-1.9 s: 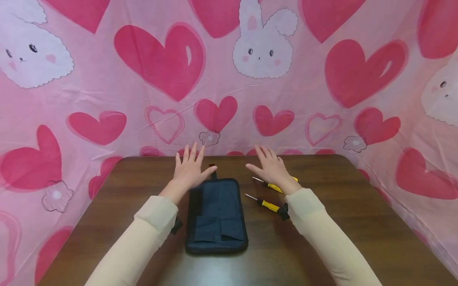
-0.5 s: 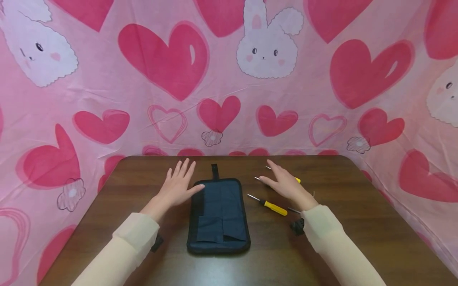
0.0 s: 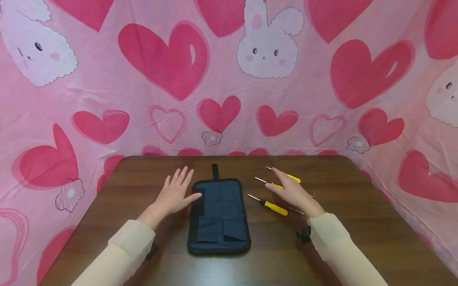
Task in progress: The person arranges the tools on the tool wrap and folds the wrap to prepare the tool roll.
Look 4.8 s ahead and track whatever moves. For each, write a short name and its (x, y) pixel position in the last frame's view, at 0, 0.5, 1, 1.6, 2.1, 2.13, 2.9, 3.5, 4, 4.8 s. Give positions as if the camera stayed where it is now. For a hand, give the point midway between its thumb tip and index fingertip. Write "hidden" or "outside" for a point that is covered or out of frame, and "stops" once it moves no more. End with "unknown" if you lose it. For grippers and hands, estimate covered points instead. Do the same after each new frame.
yellow-handled screwdriver: (268, 204) (268, 204) (268, 204) (268, 204) (268, 204) (268, 204) (264, 199) (255, 191) (245, 193) (234, 204)
left hand: (195, 184) (194, 194) (194, 200) (193, 207) unknown
right hand: (270, 177) (271, 188) (269, 198) (269, 206) (271, 209) (270, 209) (267, 204) (257, 195) (247, 198) (235, 207)

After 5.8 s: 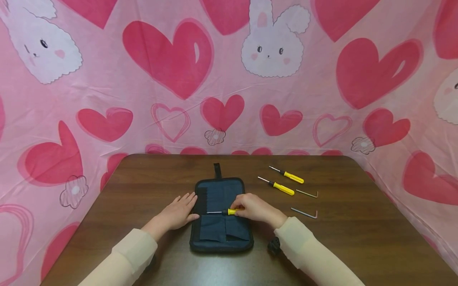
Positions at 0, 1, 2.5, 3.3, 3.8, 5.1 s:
yellow-handled screwdriver: (230, 211) (225, 212) (220, 212) stops
right hand: (232, 215) (226, 217) (220, 216) (231, 198) (245, 184) (279, 180)

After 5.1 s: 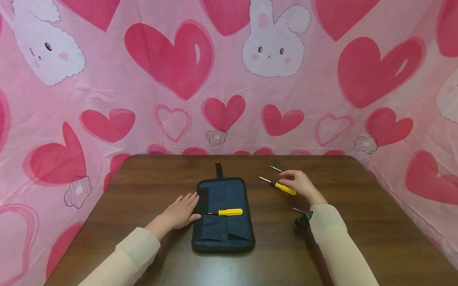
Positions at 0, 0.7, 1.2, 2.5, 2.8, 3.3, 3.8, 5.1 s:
yellow-handled screwdriver: (278, 185) (278, 185) (278, 185) (275, 182) (270, 181) (261, 181) (253, 183) (237, 196)
right hand: (281, 180) (282, 186) (283, 189) (278, 184) (274, 182) (266, 180) (257, 183) (239, 195)

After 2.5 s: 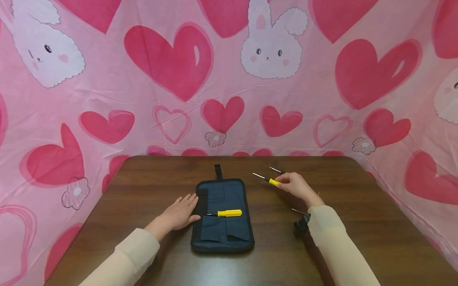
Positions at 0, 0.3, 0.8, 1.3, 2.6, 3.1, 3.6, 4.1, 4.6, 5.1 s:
yellow-handled screwdriver: (272, 181) (267, 179) (259, 178) (251, 180) (234, 194) (232, 199) (231, 204) (231, 205) stops
right hand: (277, 185) (273, 182) (265, 181) (255, 184) (238, 196) (235, 201) (234, 205) (234, 208) (232, 208) (231, 208)

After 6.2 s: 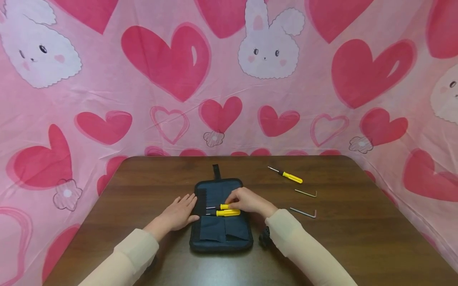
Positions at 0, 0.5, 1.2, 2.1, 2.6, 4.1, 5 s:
right hand: (226, 209) (220, 210) (222, 206) (242, 175) (258, 164) (291, 170) (296, 180)

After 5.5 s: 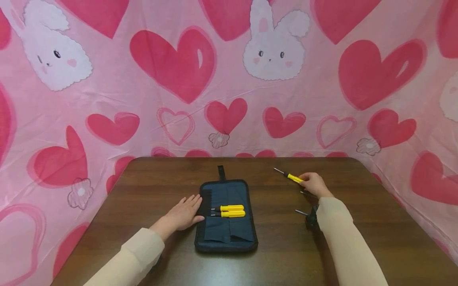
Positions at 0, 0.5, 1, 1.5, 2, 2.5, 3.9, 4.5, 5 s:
yellow-handled screwdriver: (291, 176) (286, 174) (274, 170) (264, 167) (256, 171) (249, 179) (237, 195) (235, 201) (233, 201)
right hand: (301, 183) (296, 179) (285, 174) (276, 172) (268, 175) (260, 182) (246, 196) (244, 201) (242, 202)

